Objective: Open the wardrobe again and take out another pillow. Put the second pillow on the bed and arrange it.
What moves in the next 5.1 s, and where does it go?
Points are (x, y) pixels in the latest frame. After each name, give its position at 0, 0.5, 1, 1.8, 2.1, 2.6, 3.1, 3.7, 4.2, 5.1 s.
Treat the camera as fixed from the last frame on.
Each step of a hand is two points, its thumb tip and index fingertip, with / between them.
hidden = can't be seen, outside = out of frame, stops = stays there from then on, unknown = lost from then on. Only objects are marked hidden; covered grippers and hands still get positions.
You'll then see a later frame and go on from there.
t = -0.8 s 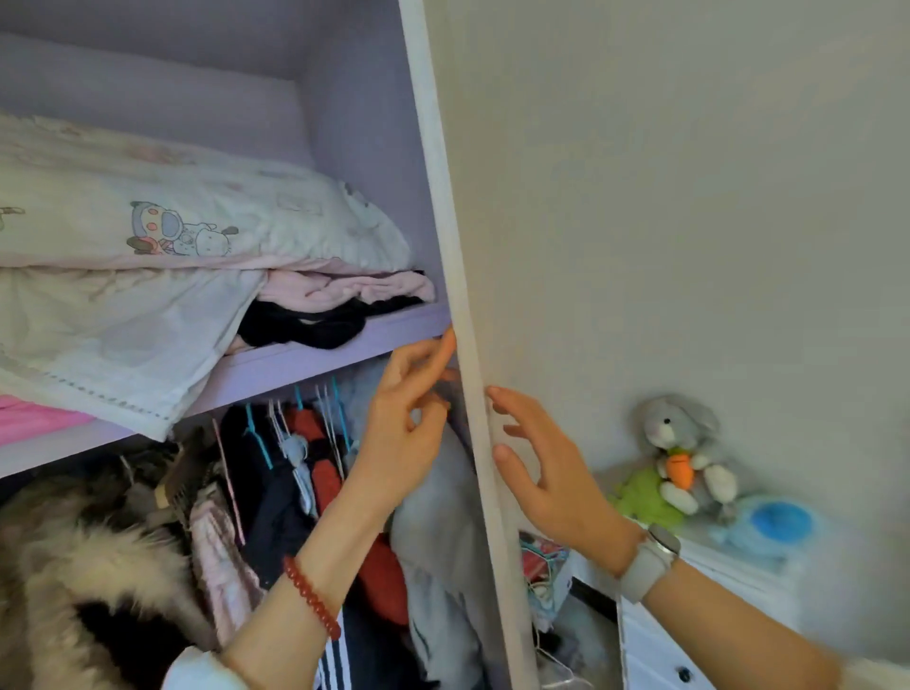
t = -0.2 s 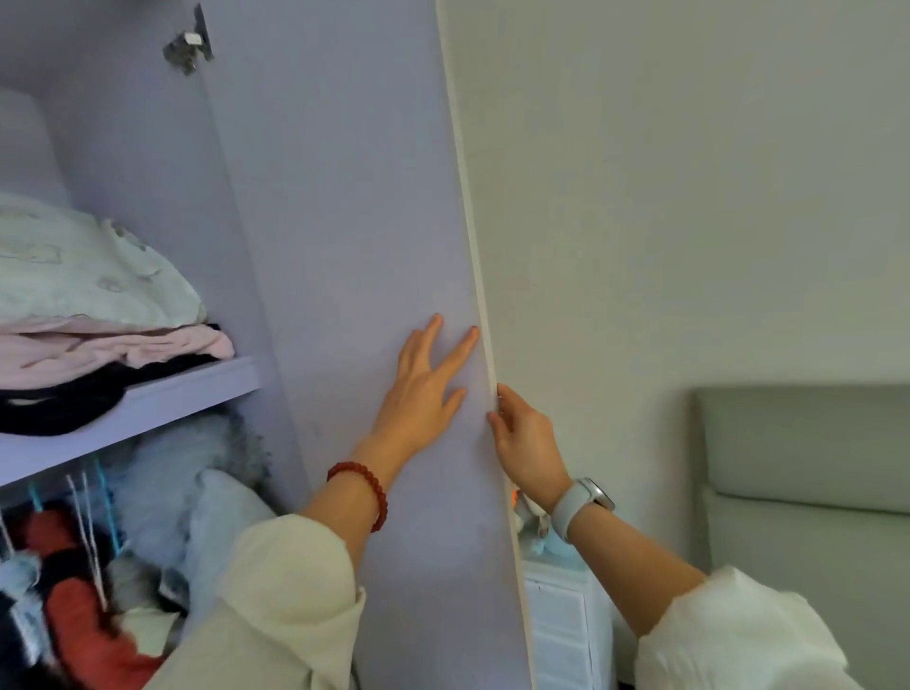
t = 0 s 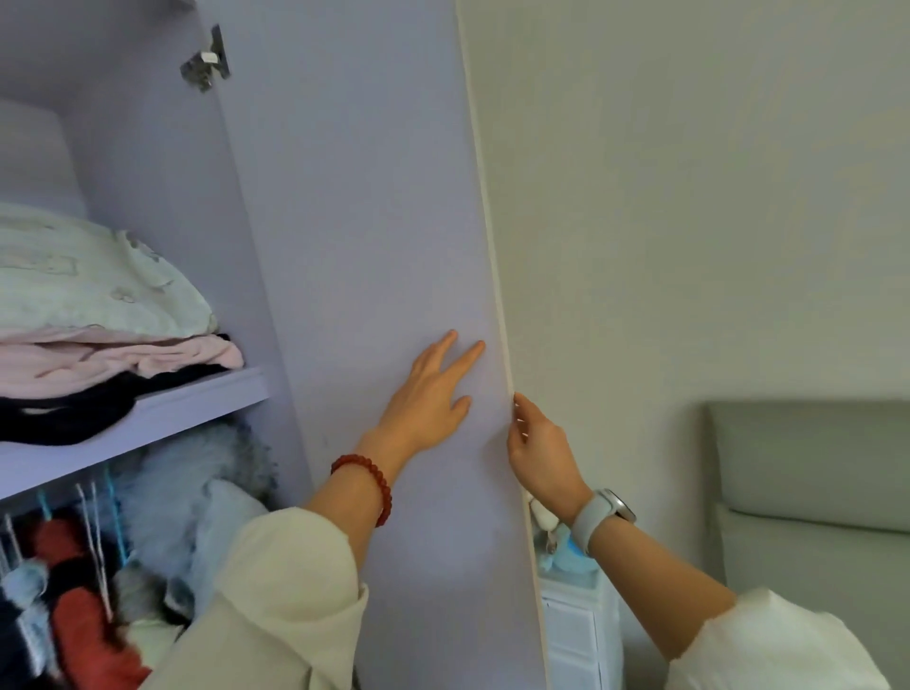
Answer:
lavender wardrobe door: (401, 377) (386, 304) (386, 304) (386, 304) (386, 304) (386, 304) (386, 304) hidden hidden hidden
white and pink cartoon-print pillow: (85, 277) (85, 277) outside outside outside (198, 515) outside outside outside outside
left hand: (467, 389)/(478, 334) (143, 361)/(158, 333) outside outside outside (127, 341)/(183, 313) (701, 631)/(736, 618) outside outside outside
right hand: (515, 425)/(506, 398) (286, 383)/(280, 351) outside (5, 169)/outside (107, 149)/(90, 133) (440, 361)/(426, 338) outside outside outside outside

